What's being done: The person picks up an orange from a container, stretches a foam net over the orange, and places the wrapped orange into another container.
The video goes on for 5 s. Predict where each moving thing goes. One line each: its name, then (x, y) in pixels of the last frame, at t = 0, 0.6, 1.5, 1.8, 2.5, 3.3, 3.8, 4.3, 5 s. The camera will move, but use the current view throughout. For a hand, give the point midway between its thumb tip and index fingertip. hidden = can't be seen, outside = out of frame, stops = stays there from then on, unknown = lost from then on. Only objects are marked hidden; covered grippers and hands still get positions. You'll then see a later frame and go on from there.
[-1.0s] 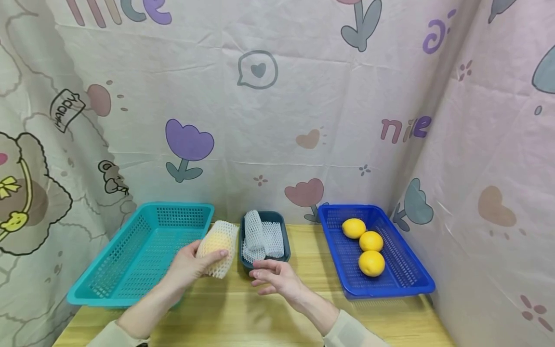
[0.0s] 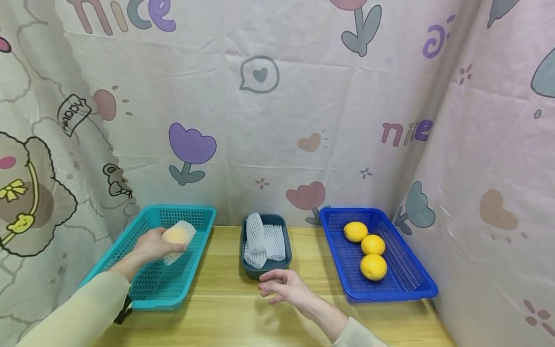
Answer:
orange wrapped in white foam net: (177, 239) (181, 235) hidden hidden (187, 244) (180, 243) stops
right hand: (254, 287) (259, 287) (262, 290) (263, 292) (261, 293) (269, 277) (284, 265) (315, 252) (357, 251)

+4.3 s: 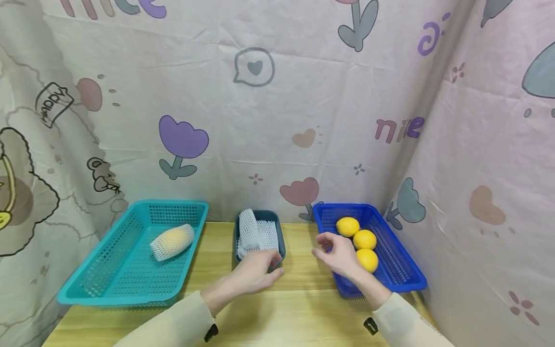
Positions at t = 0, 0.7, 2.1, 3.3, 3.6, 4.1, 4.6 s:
orange: (367, 260) (367, 260) (361, 259) (356, 256) (353, 249) (335, 245) (311, 254)
left hand: (277, 270) (308, 266) (344, 291) (336, 287) (324, 277) (303, 265) (288, 260)
right hand: (310, 248) (350, 247) (357, 258) (351, 252) (347, 245) (327, 243) (302, 257)

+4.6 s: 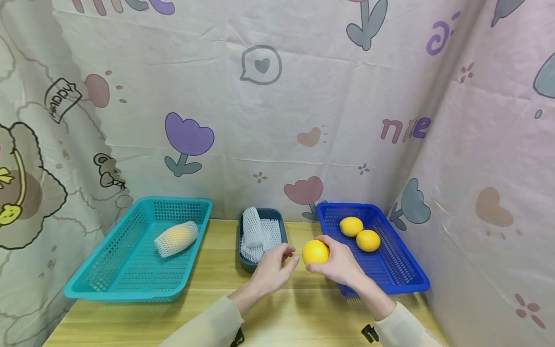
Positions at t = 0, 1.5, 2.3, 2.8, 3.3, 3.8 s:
orange: (316, 254) (273, 284) (268, 287) stops
left hand: (292, 258) (270, 286) (266, 290) (265, 291) stops
right hand: (306, 256) (266, 288) (263, 291) (266, 281) (268, 245) (266, 228)

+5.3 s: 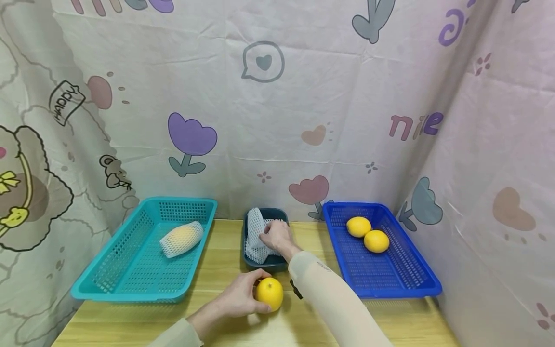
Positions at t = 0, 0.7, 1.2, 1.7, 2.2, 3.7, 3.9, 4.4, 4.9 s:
white foam net sleeve: (256, 227) (254, 222) (254, 219) (257, 215) (263, 215) (266, 232) (263, 237) (256, 250) (263, 250)
left hand: (267, 299) (268, 298) (267, 297) (270, 300) (265, 274) (245, 239) (247, 242) (257, 250) (256, 249)
right hand: (256, 237) (259, 231) (261, 227) (264, 226) (267, 229) (265, 257) (268, 251) (259, 255) (268, 247)

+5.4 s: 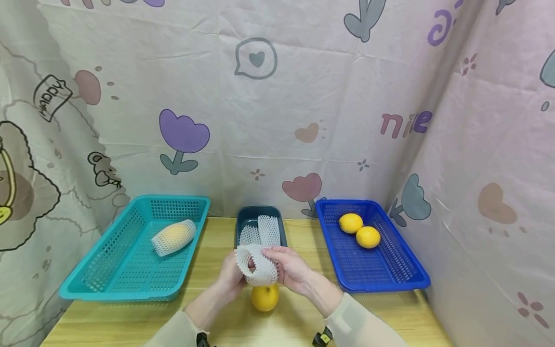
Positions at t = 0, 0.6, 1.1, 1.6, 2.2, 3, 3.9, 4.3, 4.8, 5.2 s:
white foam net sleeve: (258, 265) (266, 280) (266, 288) stops
left hand: (249, 255) (249, 267) (249, 277) (248, 277) (246, 280) (245, 284) (260, 300) (260, 303) (262, 300) (265, 296)
right hand: (254, 254) (266, 269) (269, 281) (271, 286) (272, 288) (276, 289) (261, 302) (262, 305) (261, 306) (261, 296)

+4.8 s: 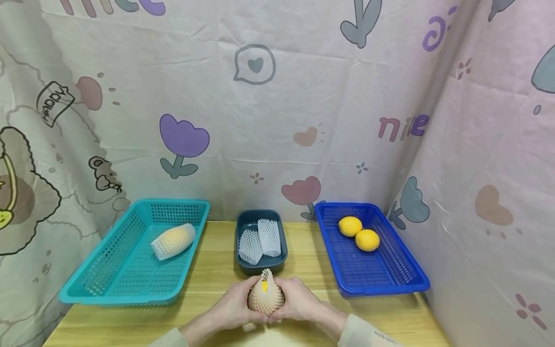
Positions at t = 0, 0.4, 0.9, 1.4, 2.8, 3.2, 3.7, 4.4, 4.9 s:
orange: (265, 298) (264, 297) (266, 298) (265, 296) (264, 296) (263, 297) (262, 295) (263, 278) (263, 276)
white foam net sleeve: (265, 294) (264, 293) (266, 294) (265, 293) (265, 295) (263, 294) (262, 292) (263, 277) (263, 276)
left hand: (262, 303) (265, 298) (263, 302) (265, 299) (261, 302) (260, 303) (260, 303) (259, 286) (259, 280)
right hand: (261, 309) (261, 299) (261, 307) (260, 301) (273, 310) (265, 301) (260, 302) (262, 287) (262, 286)

